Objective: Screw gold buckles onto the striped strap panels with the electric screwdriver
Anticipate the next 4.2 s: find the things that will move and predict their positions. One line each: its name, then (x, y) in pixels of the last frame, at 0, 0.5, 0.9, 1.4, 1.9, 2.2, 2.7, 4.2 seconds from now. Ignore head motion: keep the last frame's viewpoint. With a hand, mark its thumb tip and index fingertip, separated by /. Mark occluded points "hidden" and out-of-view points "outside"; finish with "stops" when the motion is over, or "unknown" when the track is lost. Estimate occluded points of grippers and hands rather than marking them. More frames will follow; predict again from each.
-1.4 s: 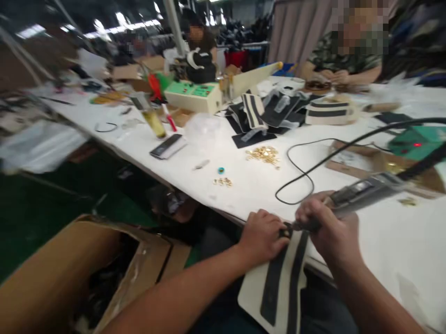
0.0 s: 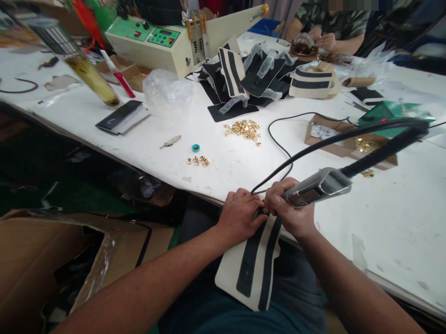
grey electric screwdriver: hidden (310, 190) (304, 187) (292, 189) (312, 194) (297, 193) (307, 155) (330, 186)
striped panel with black face and strap: (251, 260) (251, 259) (250, 256) (250, 256) (250, 259) (250, 259) (253, 255) (200, 241)
left hand: (268, 217)/(264, 209) (269, 215)/(265, 208) (267, 218)/(265, 209) (265, 219)/(264, 211) (268, 222)/(266, 211) (268, 222)/(265, 212) (269, 222)/(268, 211) (185, 223)/(189, 219)

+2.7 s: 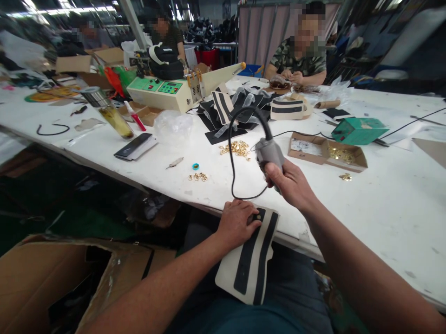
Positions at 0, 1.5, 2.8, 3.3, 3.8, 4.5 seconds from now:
grey electric screwdriver: (270, 161) (310, 186) stops
striped panel with black face and strap: (249, 254) (202, 245) (221, 238) (231, 240) (251, 240) (254, 249)
small gold buckle: hidden hidden (219, 217) (231, 220) (240, 220) hidden
left hand: (261, 223)/(259, 214) (188, 229)/(192, 227) (211, 225)/(216, 218) (230, 237)/(231, 225) (249, 274)/(238, 222) (249, 209)/(243, 199)
right hand: (268, 167)/(265, 172) (207, 194)/(210, 190) (222, 220)/(218, 221) (236, 226)/(229, 222) (248, 234)/(240, 223) (257, 211)/(252, 214)

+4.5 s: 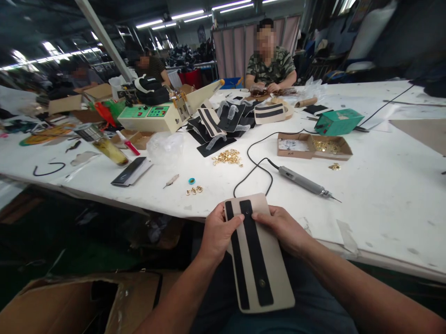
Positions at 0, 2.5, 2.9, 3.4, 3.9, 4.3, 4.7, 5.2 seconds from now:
right hand: (253, 216)/(250, 219) (360, 163)/(363, 164) (356, 161)/(357, 164) unknown

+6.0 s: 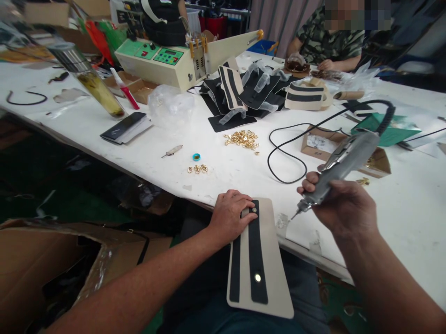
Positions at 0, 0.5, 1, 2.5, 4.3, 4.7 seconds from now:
grey electric screwdriver: (336, 172) (300, 177) (299, 178) (291, 184) (324, 188) (328, 197)
striped panel with black face and strap: (258, 258) (257, 261) (257, 261) (263, 261) (258, 252) (277, 199)
left hand: (255, 215)/(255, 208) (256, 216)/(255, 208) (256, 215)/(255, 207) (259, 213)/(257, 206) (229, 222)/(260, 207) (258, 219)/(256, 218)
right hand: (328, 178)/(322, 174) (263, 183)/(272, 190) (261, 185)/(269, 192) (257, 195)/(262, 197) (323, 204)/(326, 185) (296, 226)/(283, 230)

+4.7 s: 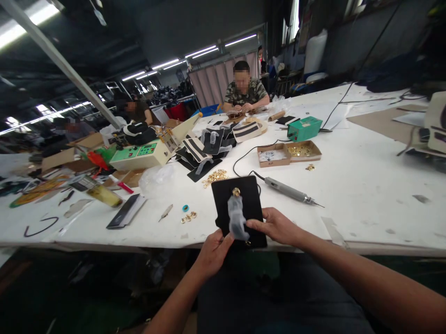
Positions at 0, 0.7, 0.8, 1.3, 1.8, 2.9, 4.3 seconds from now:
striped panel with black face and strap: (239, 212) (227, 221) (225, 222) (227, 225) (223, 225) (232, 230) (234, 243)
small gold buckle: (236, 192) (213, 197) (211, 199) (215, 203) (210, 204) (226, 204) hidden
small gold buckle: (249, 243) (239, 232) (238, 233) (236, 238) (234, 233) hidden hidden
left hand: (234, 233)/(237, 234) (223, 223)/(231, 222) (224, 225)/(232, 228) (226, 225)/(234, 231) (221, 223)/(230, 231) (213, 216)/(218, 207) (221, 230)/(231, 222)
right hand: (247, 225)/(250, 232) (244, 236)/(241, 230) (241, 236)/(240, 232) (241, 241)/(232, 240) (235, 237)/(236, 235) (248, 233)/(257, 238) (234, 223)/(225, 223)

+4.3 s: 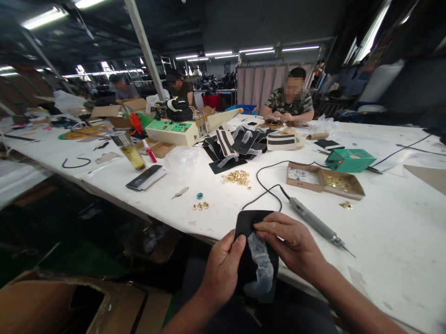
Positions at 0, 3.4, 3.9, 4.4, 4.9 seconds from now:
striped panel with black face and strap: (244, 140) (211, 267) (194, 281) (199, 278) (201, 284)
small gold buckle: hidden (198, 207) (201, 207) (207, 208) (204, 218)
left hand: (246, 236)/(254, 230) (195, 245)/(202, 241) (182, 262)/(190, 255) (179, 256)/(188, 247) (182, 257)/(191, 247)

